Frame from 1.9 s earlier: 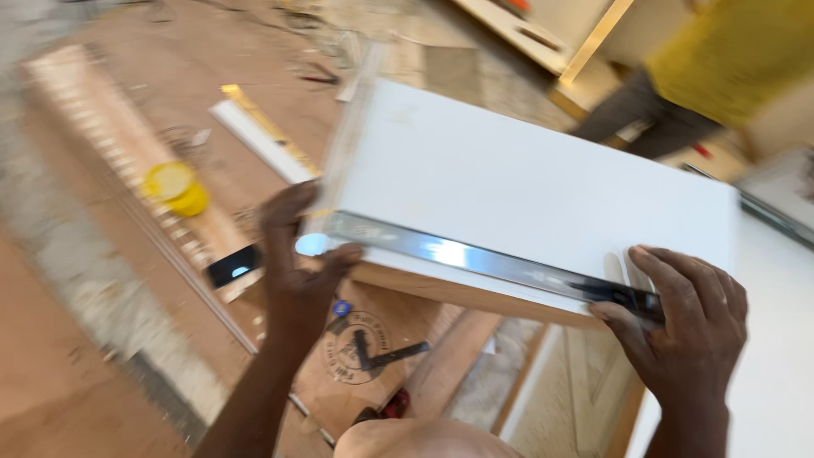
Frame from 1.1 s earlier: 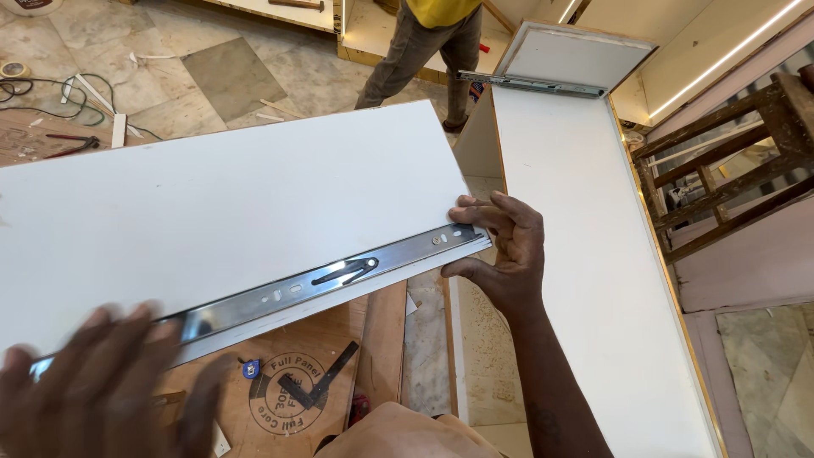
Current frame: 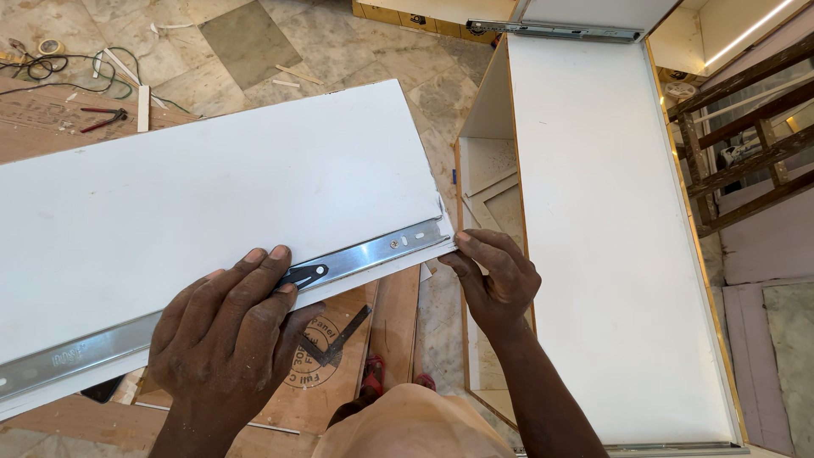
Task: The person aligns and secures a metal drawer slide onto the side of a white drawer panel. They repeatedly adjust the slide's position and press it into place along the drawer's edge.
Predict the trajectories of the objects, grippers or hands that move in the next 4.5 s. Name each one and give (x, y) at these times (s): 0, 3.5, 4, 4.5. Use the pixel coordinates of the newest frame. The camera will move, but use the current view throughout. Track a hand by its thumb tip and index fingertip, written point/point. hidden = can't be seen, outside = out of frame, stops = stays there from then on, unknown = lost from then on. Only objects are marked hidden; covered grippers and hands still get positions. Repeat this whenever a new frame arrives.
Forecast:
white wooden drawer with metal slide: (203, 242) hidden hidden (286, 235)
right hand: (447, 254)/(462, 239) (559, 437)/(560, 431) (558, 457)/(557, 453) (563, 448)/(561, 443)

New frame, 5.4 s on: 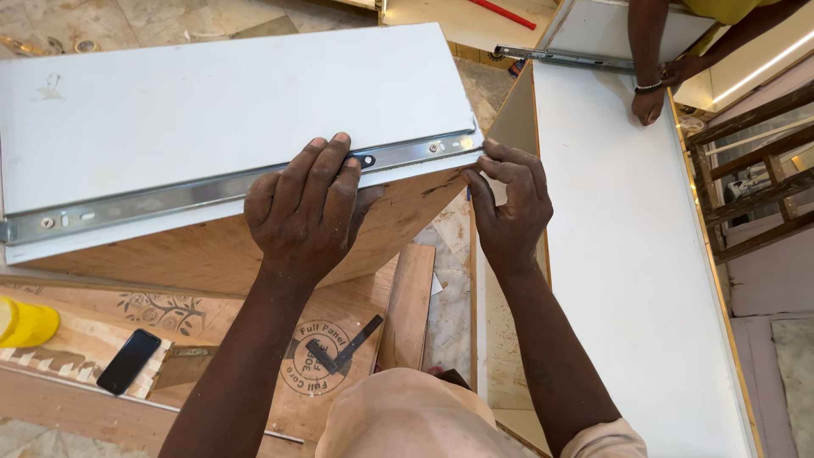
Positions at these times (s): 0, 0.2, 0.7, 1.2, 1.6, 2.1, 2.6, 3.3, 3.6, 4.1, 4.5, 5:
white wooden drawer with metal slide: (242, 159) (237, 157) (233, 168) (244, 163) (246, 154) (238, 154) (223, 159) (258, 181) (253, 181) (253, 186) (265, 181) (260, 174)
left hand: (377, 187)/(350, 171) (374, 186)/(349, 170) (369, 194)/(342, 185) (378, 194)/(347, 181) (377, 191)/(347, 176) (378, 186)/(347, 172) (371, 189)/(334, 174) (160, 240)/outside (135, 251)/outside (83, 271)/(22, 265) (73, 275)/(52, 283) (76, 266)/(51, 278)
right hand: (463, 170)/(483, 168) (463, 176)/(491, 160) (457, 183)/(472, 168) (455, 178)/(453, 158) (480, 157)/(473, 142) (472, 163)/(477, 149) (408, 170)/(461, 140) (410, 164)/(426, 151) (357, 165)/(367, 142) (282, 188)/(314, 170) (276, 196)/(316, 169) (271, 202)/(313, 168)

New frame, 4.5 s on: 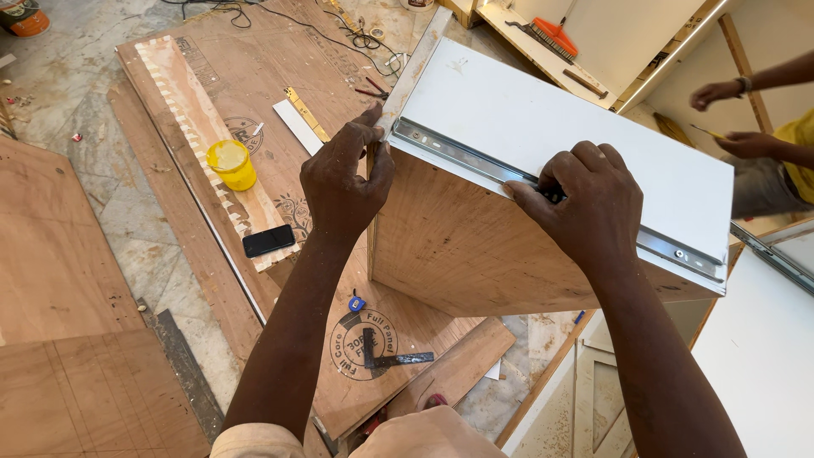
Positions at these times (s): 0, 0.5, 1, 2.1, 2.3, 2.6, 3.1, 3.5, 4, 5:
left hand: (381, 142)/(376, 137) (393, 138)/(376, 134) (402, 123)/(379, 127) (388, 113)/(370, 119) (398, 114)/(375, 121) (563, 234)/(570, 196) (603, 249)/(575, 207) (599, 246)/(577, 206) (601, 247)/(574, 200) (596, 247)/(568, 196)
right hand: (509, 190)/(554, 193) (503, 191)/(551, 192) (524, 197)/(556, 202) (588, 230)/(617, 234) (640, 257)/(665, 262) (655, 264)/(684, 266) (670, 290)/(696, 284) (666, 288)/(689, 286) (663, 289)/(691, 285) (658, 290)/(689, 287)

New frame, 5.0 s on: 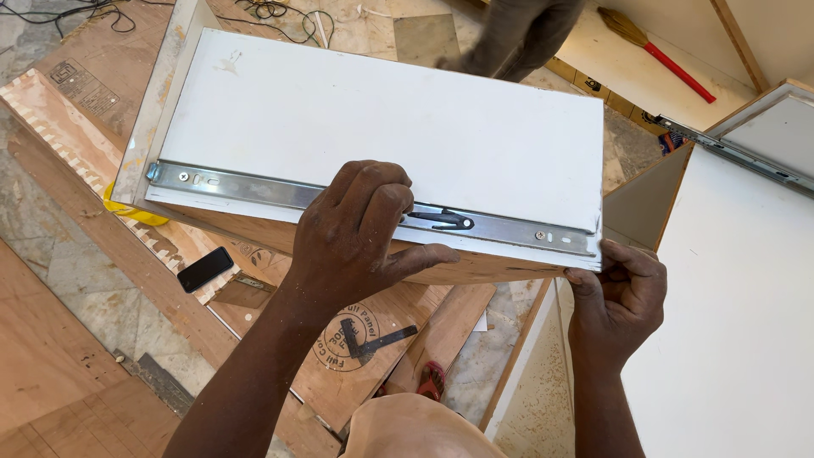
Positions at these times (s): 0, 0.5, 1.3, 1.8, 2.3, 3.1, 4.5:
white wooden drawer with metal slide: (369, 165) (371, 158) (371, 160) (377, 167) (377, 166) (415, 170) (387, 167)
left hand: (459, 261)/(404, 210) (459, 256)/(407, 216) (459, 264)/(406, 223) (460, 263)/(408, 219) (455, 260)/(408, 217) (451, 246)/(408, 211) (448, 238)/(407, 206)
right hand: (571, 267)/(608, 250) (571, 271)/(609, 257) (564, 281)/(603, 260) (594, 277)/(596, 260) (576, 277)/(596, 264) (574, 262)/(594, 264) (573, 253)/(593, 259)

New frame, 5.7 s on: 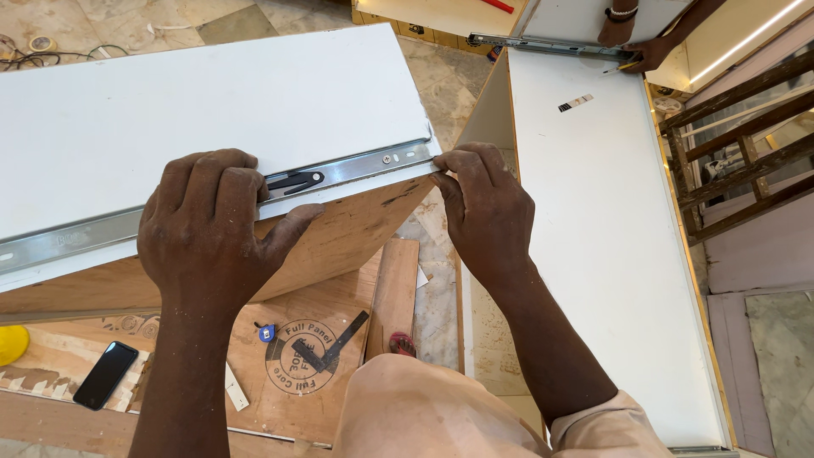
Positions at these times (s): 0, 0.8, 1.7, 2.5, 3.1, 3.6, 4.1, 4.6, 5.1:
white wooden drawer with metal slide: (210, 165) (184, 174) (176, 183) (183, 180) (188, 175) stops
right hand: (436, 172)/(447, 167) (434, 175)/(447, 167) (443, 177)/(452, 174) (455, 176)/(460, 168) (436, 173)/(446, 169) stops

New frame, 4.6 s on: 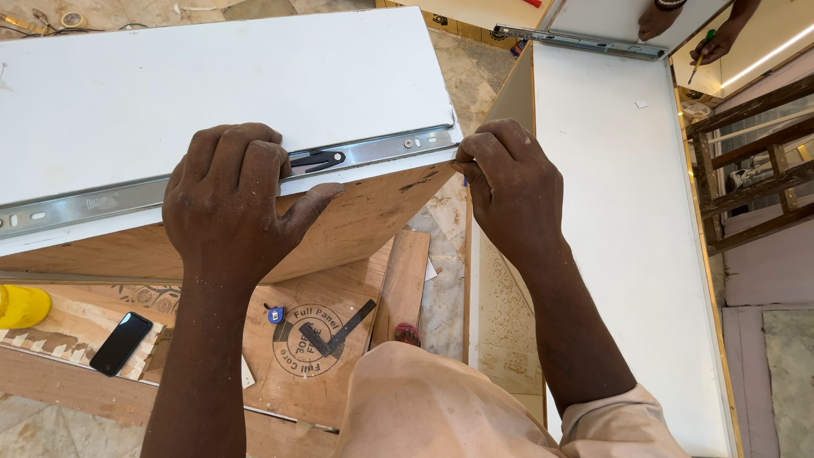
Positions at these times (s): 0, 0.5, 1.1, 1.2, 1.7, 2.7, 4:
white wooden drawer with metal slide: (219, 146) (216, 147) (207, 151) (210, 152) (211, 151) (213, 147) (201, 150)

